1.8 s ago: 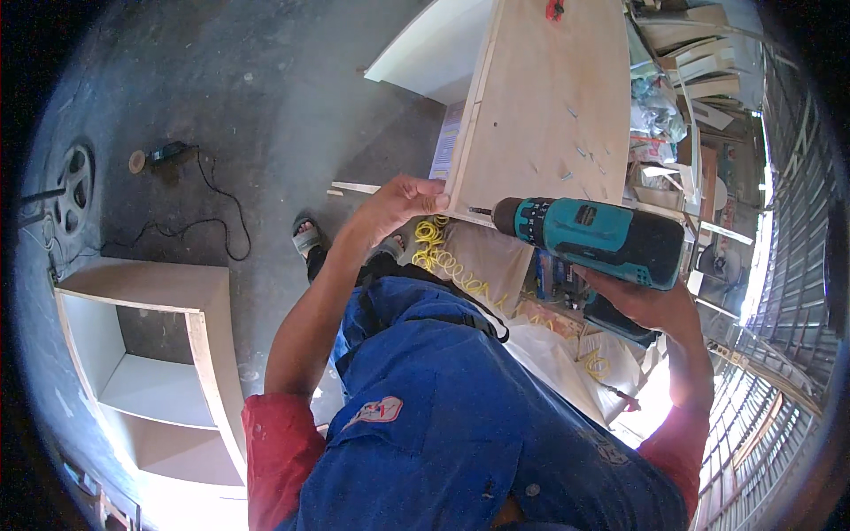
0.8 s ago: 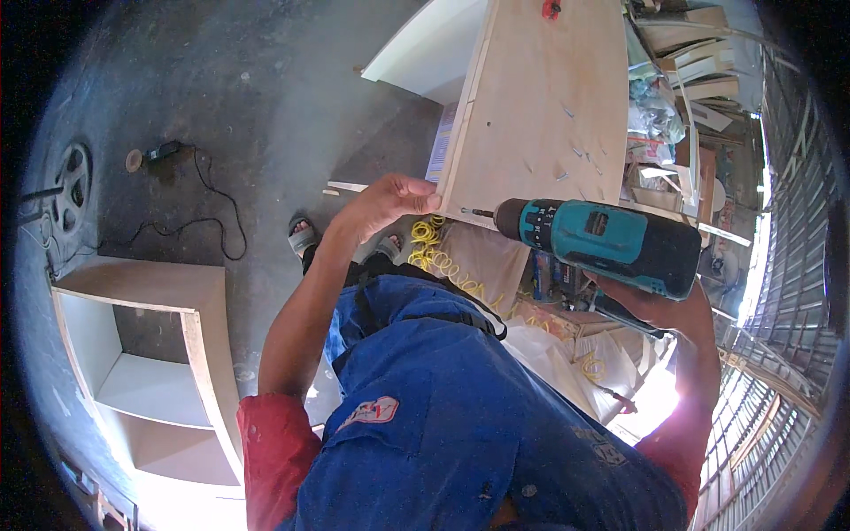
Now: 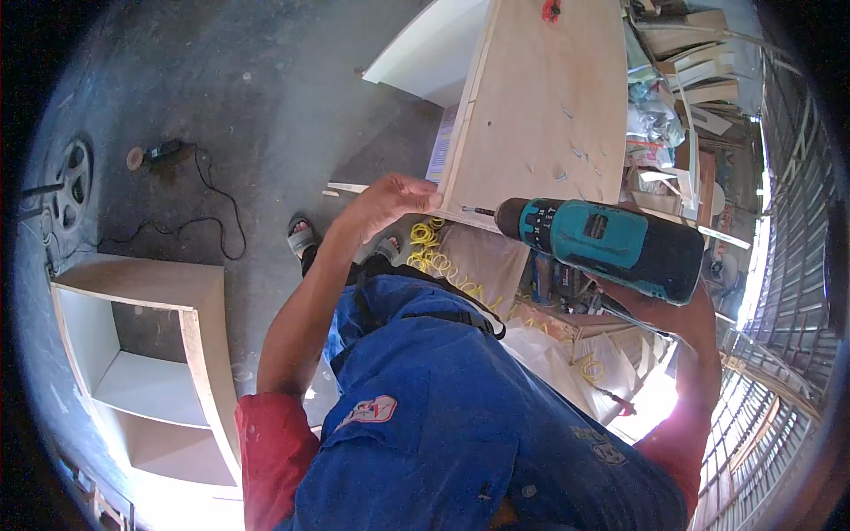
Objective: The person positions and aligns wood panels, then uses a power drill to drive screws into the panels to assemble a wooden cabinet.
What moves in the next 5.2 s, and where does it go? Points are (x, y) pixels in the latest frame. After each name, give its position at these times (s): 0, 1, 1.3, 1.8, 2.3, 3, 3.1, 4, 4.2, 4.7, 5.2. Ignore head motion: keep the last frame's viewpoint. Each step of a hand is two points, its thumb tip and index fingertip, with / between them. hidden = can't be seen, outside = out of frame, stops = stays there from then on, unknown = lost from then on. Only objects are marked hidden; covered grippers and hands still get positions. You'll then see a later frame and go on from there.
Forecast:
teal and black cordless drill: (602, 242) (593, 240) (592, 236) (589, 241) (567, 241) (586, 243) (591, 253) (594, 276) (590, 274) (589, 249) (561, 222)
left hand: (444, 201)/(447, 198) (443, 202)/(447, 198) (444, 203)/(446, 197) (442, 205)/(456, 202) (432, 197)/(442, 198) (470, 220)/(436, 185) (474, 217)/(437, 185) (477, 222)/(443, 195) (479, 220)/(442, 191) (474, 227)/(443, 190) (434, 208)/(434, 185)
right hand: (598, 296)/(609, 232) (604, 298)/(604, 238) (605, 290)/(606, 229) (603, 298)/(607, 233) (581, 284)/(594, 232) (594, 299)/(595, 240) (600, 301)/(603, 246) (586, 279)/(573, 227) (582, 282)/(571, 226) (587, 273)/(587, 239) (570, 267)/(579, 215)

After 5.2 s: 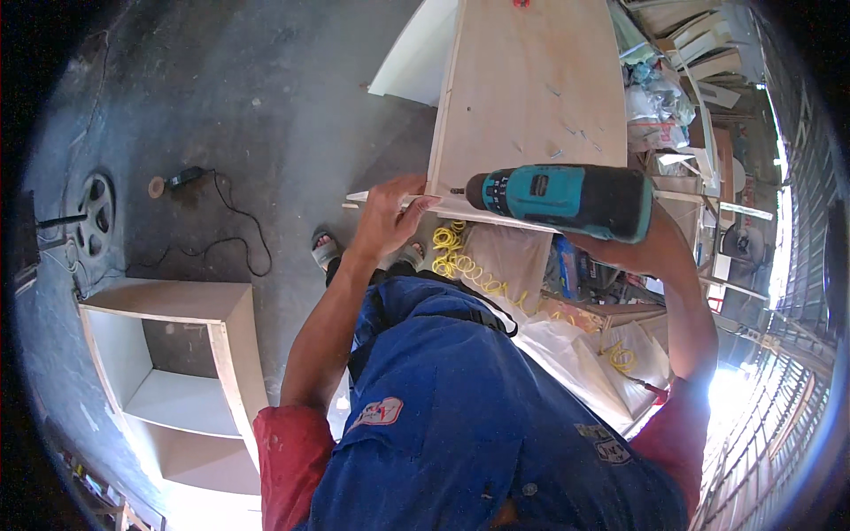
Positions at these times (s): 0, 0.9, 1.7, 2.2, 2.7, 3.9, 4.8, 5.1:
teal and black cordless drill: (558, 198) (523, 216) (598, 88) (578, 53) (589, 62) stops
left hand: (434, 200)/(432, 179) (421, 237)/(425, 185) (431, 208)/(449, 154) (411, 193)/(426, 149) (559, 232)/(589, 214) (593, 227)/(602, 228) (573, 224)/(598, 211) (563, 225)/(594, 210)
right hand: (568, 238)/(571, 185) (554, 251)/(558, 219) (595, 96)/(601, 81) (568, 48)/(575, 34) (597, 234)/(596, 230) (587, 232)/(585, 227) (586, 232)/(584, 229) (600, 230)/(597, 222)

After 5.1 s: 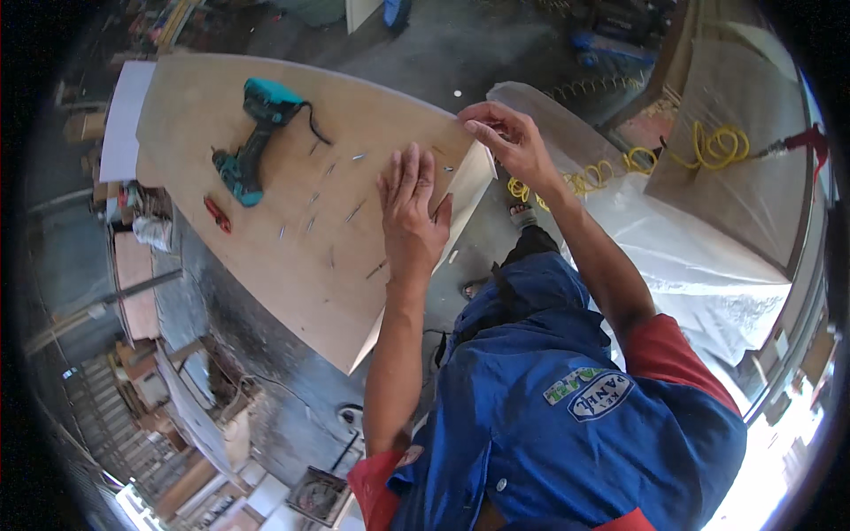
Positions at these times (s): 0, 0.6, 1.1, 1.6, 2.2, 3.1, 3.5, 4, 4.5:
teal and black cordless drill: (254, 146) (254, 146) (254, 146) (256, 154) (264, 132) (422, 103) (403, 83) (361, 121) (359, 135)
small silver screw: (376, 269) (376, 269) (376, 269) (376, 269) (401, 317) (402, 272) (390, 278) (387, 274) (389, 270)
left hand: (446, 200)/(429, 153) (436, 311)/(433, 284) (389, 314)/(408, 280) (381, 295)/(356, 287) (408, 325)/(398, 316) (398, 277)/(400, 260) (389, 278)/(391, 264) (385, 273)/(384, 259) (386, 269)/(382, 251)
right hand: (473, 127)/(465, 123) (410, 192)/(397, 190) (377, 225)/(376, 219) (276, 151)/(244, 138) (298, 126)/(307, 127) (477, 121)/(453, 125) (461, 87)/(437, 112) (425, 135)/(382, 134) (424, 148)/(387, 145)

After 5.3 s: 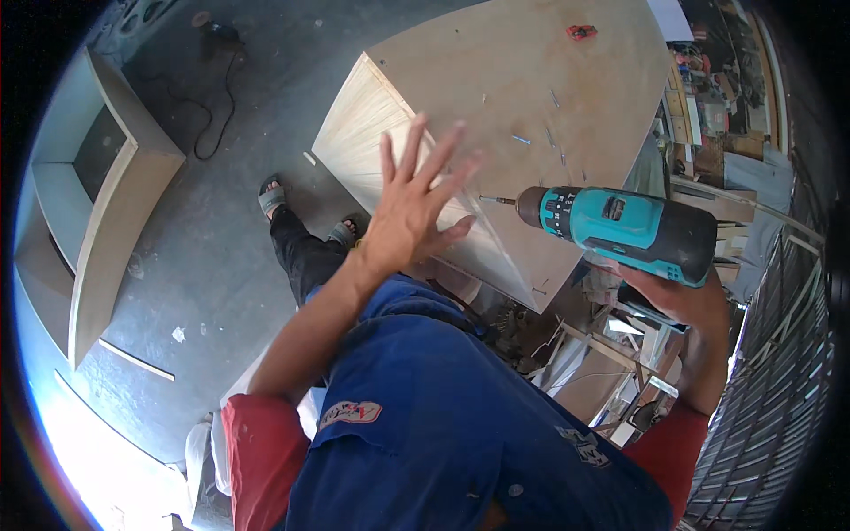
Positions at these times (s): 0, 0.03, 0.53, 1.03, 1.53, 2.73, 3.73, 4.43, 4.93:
teal and black cordless drill: (619, 228) (619, 229) (626, 205) (602, 119) stops
left hand: (467, 207)/(466, 153) (465, 207)/(478, 156) (458, 210)/(488, 168) (446, 204)/(473, 164) (434, 188)/(452, 143) (432, 175)/(467, 157) (441, 181)/(474, 164) (446, 187)/(476, 168) (442, 190)/(476, 176)
right hand: (615, 278)/(617, 239) (616, 277)/(618, 237) (627, 247)/(627, 207) (595, 128)/(611, 102) (570, 270)/(570, 266) (507, 299)/(504, 288) (509, 297)/(502, 283) (510, 299)/(502, 284) (551, 305)/(548, 299)

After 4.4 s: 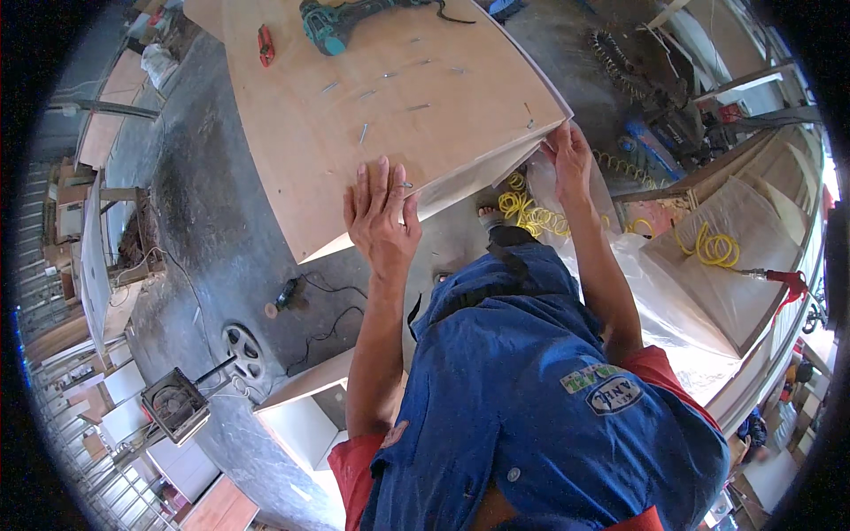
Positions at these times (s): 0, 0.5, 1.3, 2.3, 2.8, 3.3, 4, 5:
teal and black cordless drill: (353, 16) (353, 16) (361, 10) (516, 91) (507, 95) (528, 129) (538, 100) (519, 83)
left hand: (414, 193)/(398, 166) (416, 196)/(404, 168) (426, 196)/(407, 165) (433, 192)/(415, 159) (302, 259)/(312, 236) (300, 253)/(322, 238) (303, 250)/(323, 237) (317, 235)/(311, 236)
right hand: (564, 123)/(550, 121) (574, 89)/(570, 85) (374, 15)/outside (535, 135)/(518, 102) (528, 136)/(510, 104) (567, 152)/(504, 120) (570, 138)/(530, 120) (555, 121)/(516, 102)

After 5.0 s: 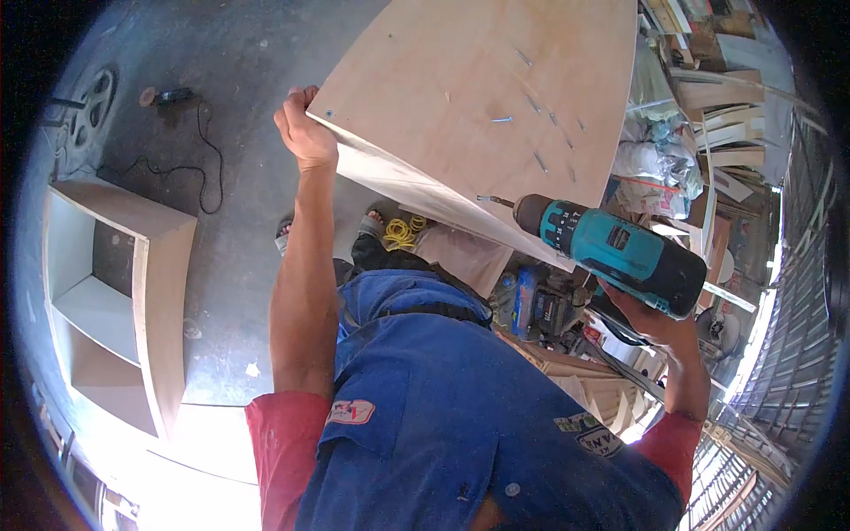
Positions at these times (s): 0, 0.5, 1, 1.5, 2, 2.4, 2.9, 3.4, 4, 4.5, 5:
teal and black cordless drill: (614, 252) (615, 234) (615, 232) (620, 226) (627, 221) (630, 225) (626, 224) (623, 228) (612, 241) (594, 233) (620, 234)
left hand: (309, 97)/(300, 89) (309, 142)/(315, 127) (505, 243)/(494, 204) (504, 244)/(483, 210) (415, 150)/(327, 143) (353, 90)/(304, 72) (503, 245)/(488, 206) (464, 170)/(414, 164) (470, 178)/(390, 170) (468, 177)/(391, 169) (457, 217)/(455, 162)
right hand: (605, 292)/(607, 262) (618, 284)/(626, 237) (620, 285)/(630, 231) (624, 280)/(626, 241) (640, 270)/(638, 232) (645, 283)/(643, 235) (652, 278)/(647, 215) (646, 266)/(639, 200) (623, 271)/(628, 204) (599, 263)/(591, 199) (635, 265)/(633, 209)

